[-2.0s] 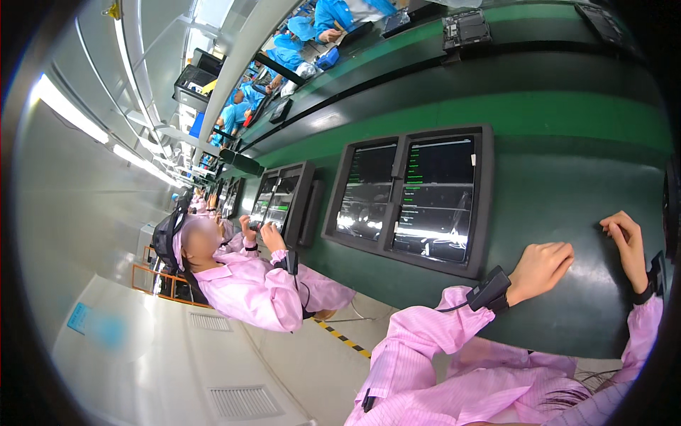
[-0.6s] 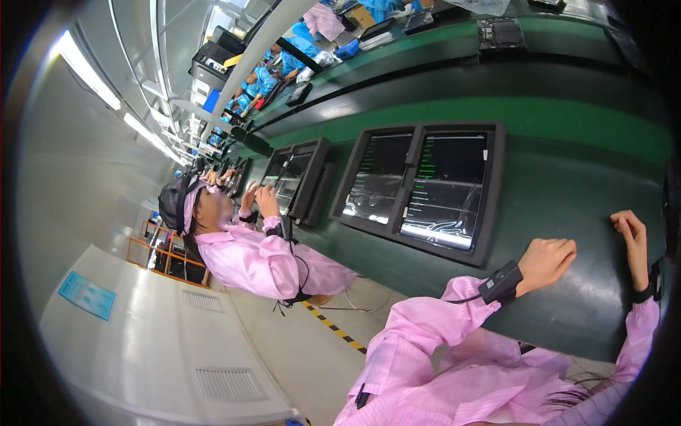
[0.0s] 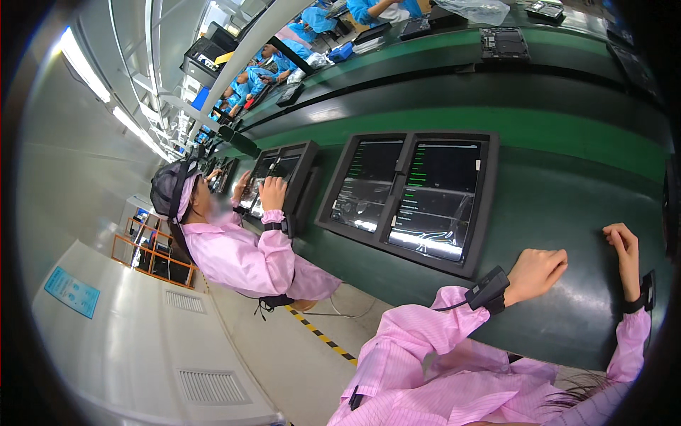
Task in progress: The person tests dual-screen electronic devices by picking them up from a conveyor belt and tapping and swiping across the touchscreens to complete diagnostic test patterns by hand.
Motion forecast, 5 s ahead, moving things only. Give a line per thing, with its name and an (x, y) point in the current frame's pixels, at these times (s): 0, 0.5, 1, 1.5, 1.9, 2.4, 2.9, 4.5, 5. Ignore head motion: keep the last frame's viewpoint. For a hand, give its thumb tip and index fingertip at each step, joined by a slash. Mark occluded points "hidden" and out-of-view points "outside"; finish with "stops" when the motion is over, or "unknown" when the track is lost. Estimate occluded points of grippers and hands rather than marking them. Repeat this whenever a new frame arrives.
left hand: (563, 265)/(558, 265) (565, 253)/(560, 255) (564, 250)/(560, 251) (565, 251)/(560, 253) (578, 262)/(573, 269) (593, 276)/(586, 278) (591, 280)/(585, 282) (590, 279)/(584, 285) (587, 285)/(582, 288)
right hand: (613, 230)/(607, 235) (615, 231)/(609, 235) (613, 226)/(606, 229) (612, 227)/(606, 231) (613, 231)/(607, 234) (616, 239)/(610, 244) (615, 242)/(610, 248) (634, 237)/(629, 240) unknown

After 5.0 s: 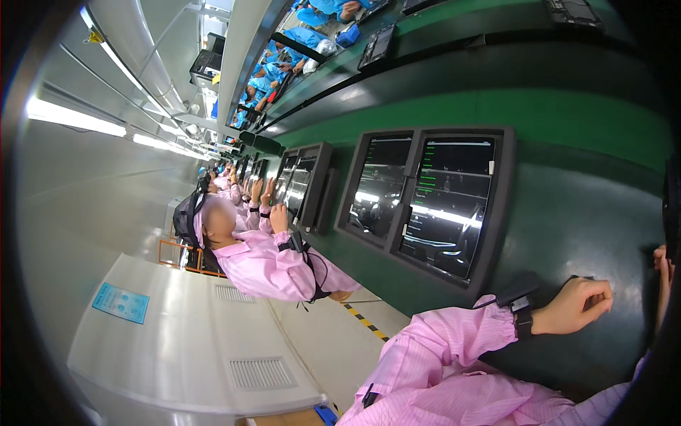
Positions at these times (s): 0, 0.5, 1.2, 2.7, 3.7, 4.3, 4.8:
left hand: (606, 304)/(600, 306) (606, 301)/(600, 304) (609, 289)/(603, 296) (612, 265)/(609, 274) (604, 267)/(604, 274) stops

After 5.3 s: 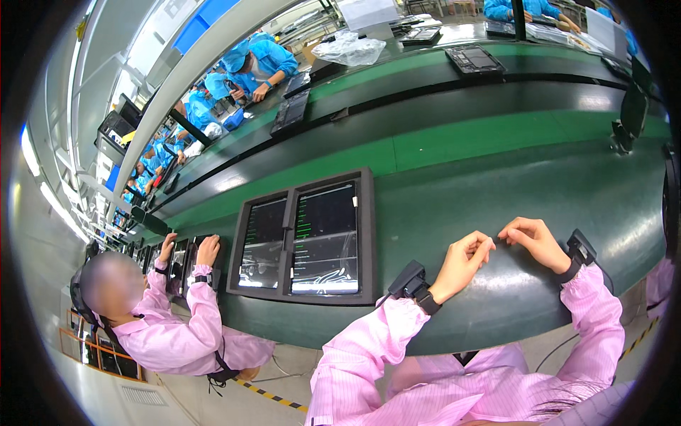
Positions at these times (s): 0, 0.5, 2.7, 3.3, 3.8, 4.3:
right hand: (509, 231)/(501, 237) (518, 217)/(511, 224) (518, 222)/(510, 226) stops

